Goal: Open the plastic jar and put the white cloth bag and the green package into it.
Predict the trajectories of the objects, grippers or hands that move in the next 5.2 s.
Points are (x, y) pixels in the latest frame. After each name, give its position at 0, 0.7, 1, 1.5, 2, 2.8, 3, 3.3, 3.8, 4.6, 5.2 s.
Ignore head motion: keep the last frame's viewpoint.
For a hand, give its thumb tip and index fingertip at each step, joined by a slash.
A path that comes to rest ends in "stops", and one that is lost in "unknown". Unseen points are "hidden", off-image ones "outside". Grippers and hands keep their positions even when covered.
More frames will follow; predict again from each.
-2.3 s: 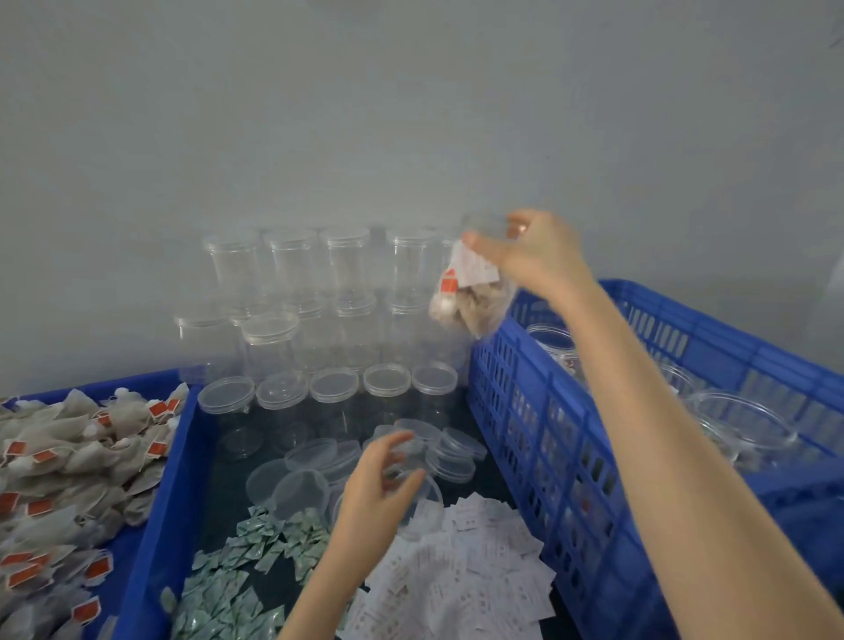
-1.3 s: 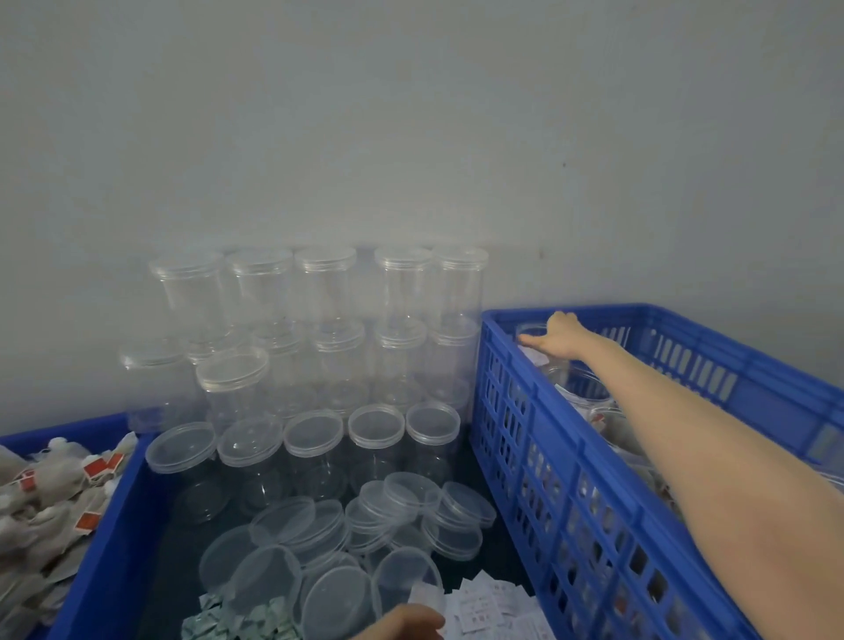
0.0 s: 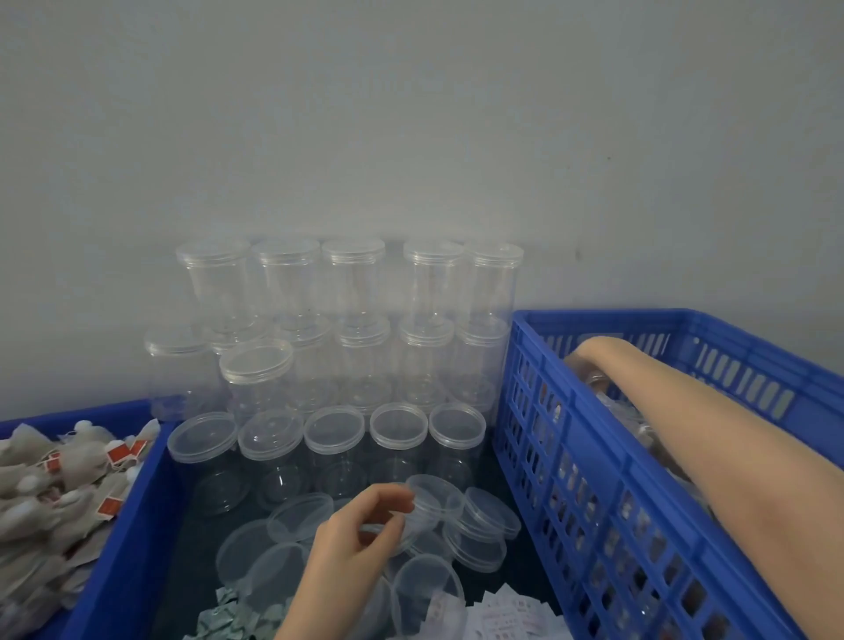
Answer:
clear plastic jar: (454, 449) (454, 449) (454, 449) (450, 448) (451, 441) (344, 546) (337, 559) (332, 544) (320, 571) (335, 585) (323, 618)
clear plastic lid: (456, 424) (456, 424) (456, 424) (452, 424) (454, 403) (329, 496) (331, 508) (322, 503) (318, 517) (323, 535) (314, 571)
left hand: (394, 522)/(415, 508) (358, 528)/(377, 512) (365, 542)/(383, 530) (342, 558)/(364, 547) (342, 507)/(352, 477) (359, 550)/(332, 442) (365, 550)/(342, 442) (374, 503)/(292, 446) (356, 549)/(324, 433) (379, 534)/(318, 453) (331, 626)/(334, 471)
right hand: (560, 400)/(570, 394) (509, 305)/(507, 315) (470, 427)/(467, 400) (441, 454)/(456, 420) (437, 434)/(453, 392) (321, 593)/(329, 482) (301, 614)/(332, 492) (305, 553)/(325, 525) outside/(321, 506) outside/(330, 547) outside/(332, 552)

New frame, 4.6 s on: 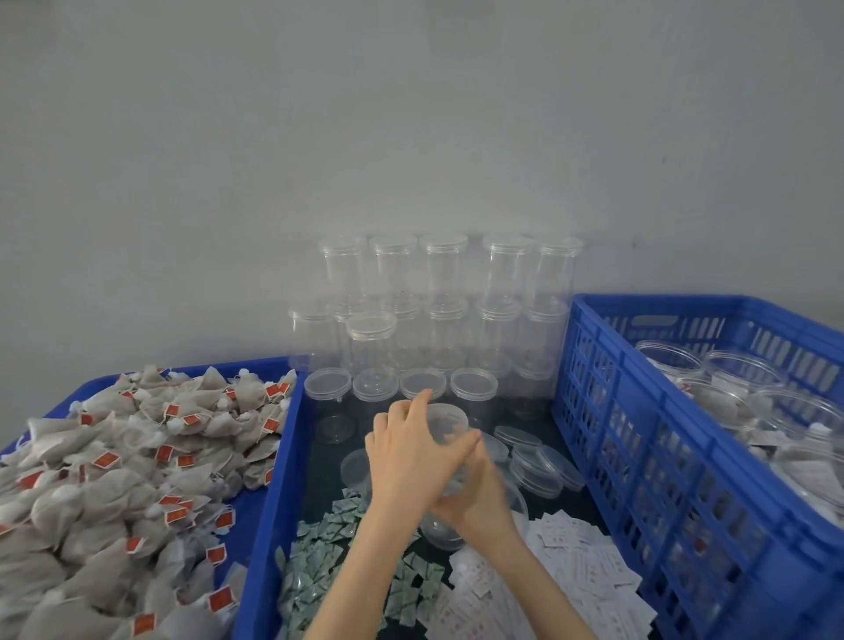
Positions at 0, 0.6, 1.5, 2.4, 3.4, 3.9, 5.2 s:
clear plastic jar: (446, 459) (439, 478) (458, 478) (452, 486) (532, 455) (544, 448) (310, 495)
clear plastic lid: (440, 422) (438, 440) (458, 442) (444, 442) (465, 428) hidden (483, 454)
left hand: (476, 428)/(430, 379) (448, 475)/(442, 390) (470, 496)/(462, 397) (486, 446)/(447, 379) (482, 445)/(452, 412) (507, 460)/(498, 428) (234, 591)/(240, 576)
right hand: (406, 496)/(438, 442) (412, 516)/(438, 448) (423, 501)/(466, 434) (408, 518)/(456, 443) (493, 484)/(536, 426) (508, 478)/(550, 418) (284, 539)/(327, 451)

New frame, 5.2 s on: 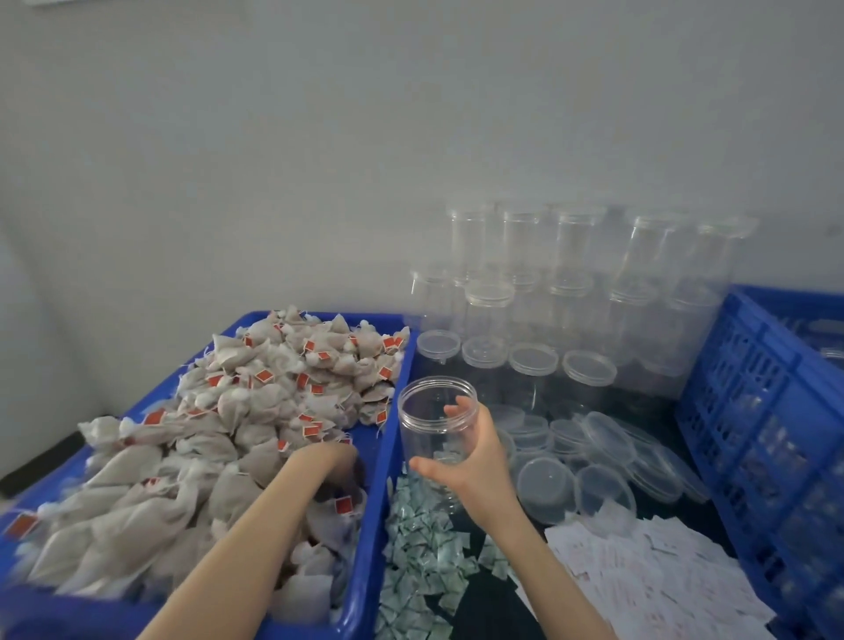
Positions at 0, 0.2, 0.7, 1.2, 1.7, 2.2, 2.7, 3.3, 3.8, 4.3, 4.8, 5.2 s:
clear plastic jar: (439, 434) (437, 439) (425, 451) (422, 456) (434, 454) (434, 454) (431, 455) (425, 461) (422, 461) (430, 456) stops
white cloth bag with red tag: hidden hidden (374, 375) (420, 349) (431, 472) (434, 476) (431, 477) (426, 481) (423, 484) hidden hidden hidden
white cloth bag with red tag: hidden hidden hidden hidden hidden hidden hidden (360, 399) (413, 378) (434, 465) (435, 467) (437, 471)
left hand: (351, 504)/(356, 493) (355, 503)/(359, 494) (369, 363)/(368, 353) (416, 343)/(425, 328) (441, 430)/(447, 433) (357, 490)/(362, 470) (355, 527)/(350, 511) (361, 379)/(372, 377) (414, 353)/(427, 353) (427, 410)/(436, 406) (346, 495)/(357, 485) (365, 380)/(372, 380)
right hand: (406, 469)/(447, 401) (404, 473)/(444, 404) (395, 488)/(433, 418) (392, 492)/(428, 423) (402, 489)/(440, 416) (403, 492)/(441, 417) (400, 494)/(440, 419) (397, 499)/(437, 422) (393, 503)/(433, 426) (400, 495)/(439, 420) (406, 496)/(441, 427) (402, 503)/(439, 430)

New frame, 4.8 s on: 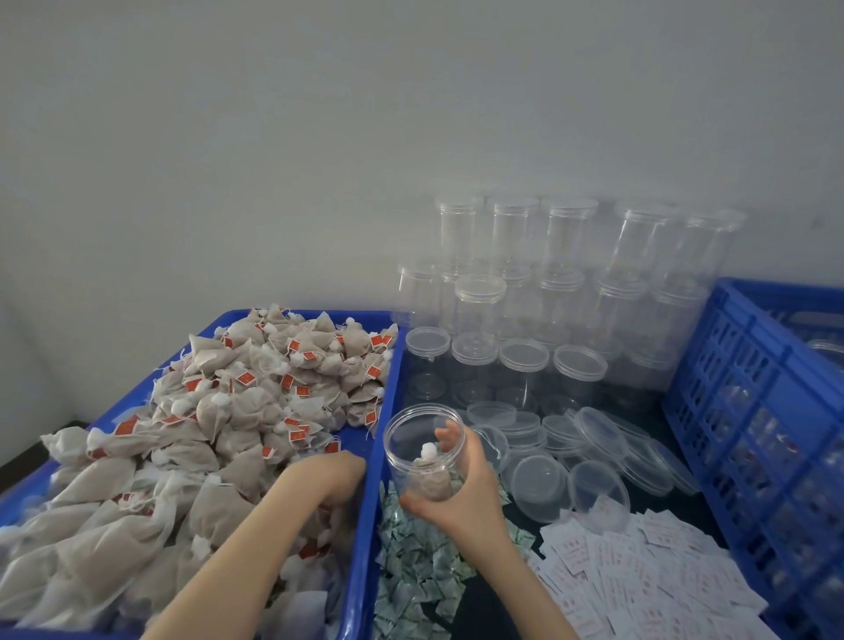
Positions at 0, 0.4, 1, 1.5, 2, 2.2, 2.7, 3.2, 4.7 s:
white cloth bag with red tag: hidden (363, 397) (431, 451) (430, 463) (428, 459) (425, 460) hidden hidden hidden
white cloth bag with red tag: hidden hidden hidden hidden hidden (360, 426) (428, 427) (430, 461) (441, 468)
left hand: (336, 500)/(348, 490) (355, 381)/(362, 381) (436, 437)/(451, 428) (336, 526)/(344, 497) (331, 483)/(334, 472) (357, 415)/(357, 409) (424, 434)/(420, 414) (381, 388)/(397, 384) (444, 379)/(447, 363)

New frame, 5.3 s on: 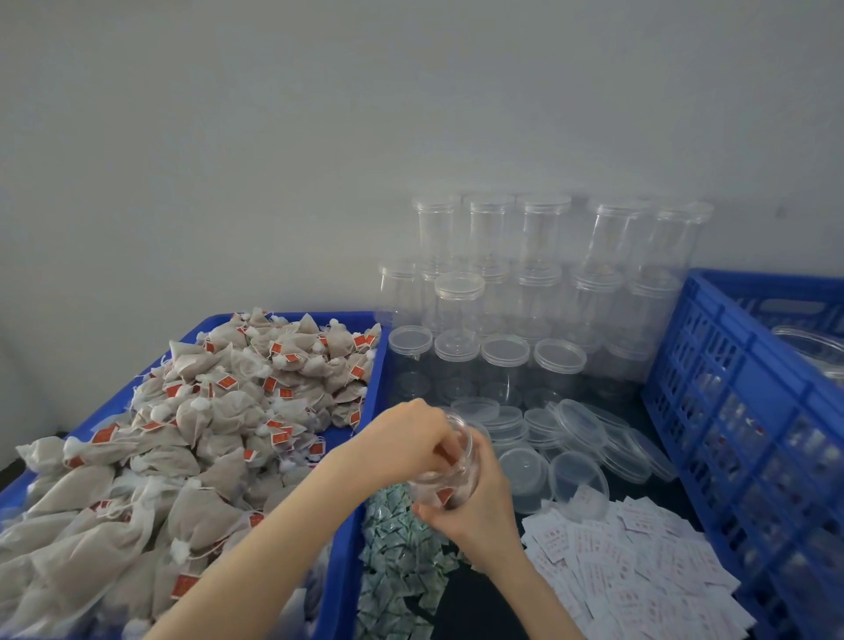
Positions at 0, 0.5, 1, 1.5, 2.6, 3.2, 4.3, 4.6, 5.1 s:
clear plastic jar: (443, 468) (505, 464) (533, 466) (544, 466) (565, 481) (634, 468) (651, 476) (646, 471) (647, 458)
white cloth bag with red tag: (447, 465) (512, 455) (534, 457) (545, 459) (568, 473) (631, 473) (647, 484) hidden hidden
small green packet: hidden hidden hidden hidden (553, 457) (625, 447) (641, 456) (638, 448) (634, 433)
white paper label with red print: hidden hidden hidden hidden hidden hidden (609, 396) (621, 462) (619, 455)
left hand: (449, 452)/(460, 465) (432, 395)/(439, 391) (452, 515)/(448, 512) (468, 513)/(468, 509) (553, 428)/(561, 422) (596, 540)/(600, 519) (589, 381)/(592, 375) (629, 437)/(640, 436) (657, 491)/(622, 384)
right hand: (413, 507)/(448, 429) (464, 507)/(512, 430) (488, 504)/(536, 434) (497, 503)/(550, 431) (520, 522)/(563, 449) (577, 500)/(635, 441) (592, 504)/(651, 450) (584, 502)/(648, 441) (582, 491)/(640, 433)

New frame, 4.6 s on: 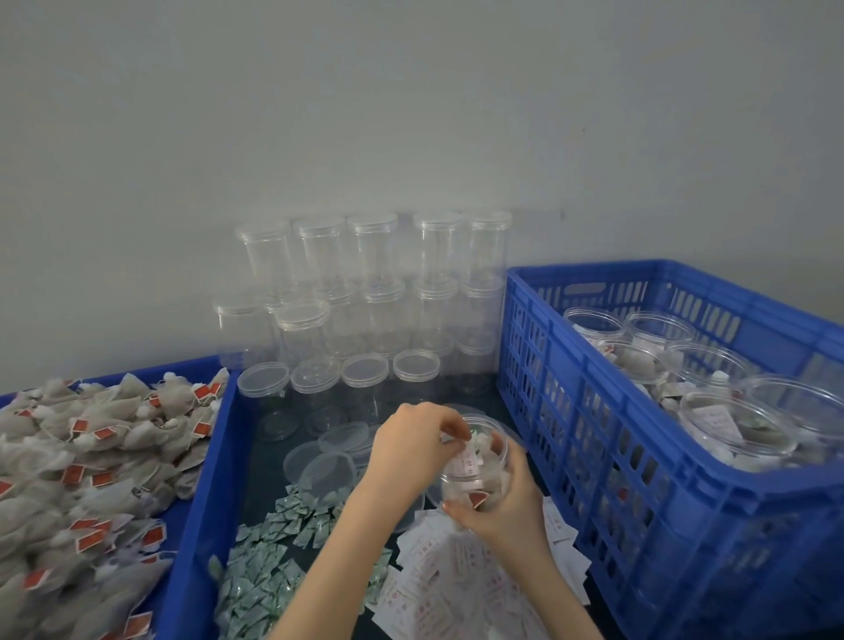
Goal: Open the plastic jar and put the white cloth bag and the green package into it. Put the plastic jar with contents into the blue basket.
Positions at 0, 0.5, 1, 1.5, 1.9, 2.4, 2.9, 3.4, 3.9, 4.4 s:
clear plastic jar: (472, 466) (463, 456) (445, 446) (570, 336) (713, 266) (771, 335) (753, 363) (759, 372) stops
small green packet: (473, 442) (464, 431) (453, 416) (578, 289) hidden hidden hidden hidden hidden hidden
white paper label with red print: (460, 459) (454, 454) (441, 432) (567, 320) (727, 235) (765, 319) (749, 355) hidden hidden hidden
left hand: (464, 435)/(473, 430) (482, 482)/(450, 386) (470, 460)/(419, 361) (524, 356)/(520, 311) (585, 348)/(603, 324) (593, 362)/(616, 345) (557, 372)/(574, 358) (549, 381)/(566, 366) (531, 382)/(550, 368) (456, 388)/(469, 373)
right hand: (436, 508)/(481, 433) (428, 499)/(471, 428) (413, 443)/(457, 372) (545, 295)/(569, 265) (712, 189)/(739, 188) (742, 292)/(789, 315) (721, 341)/(772, 348) (728, 364)/(733, 345) (712, 383)/(686, 348) (650, 263)/(644, 245)

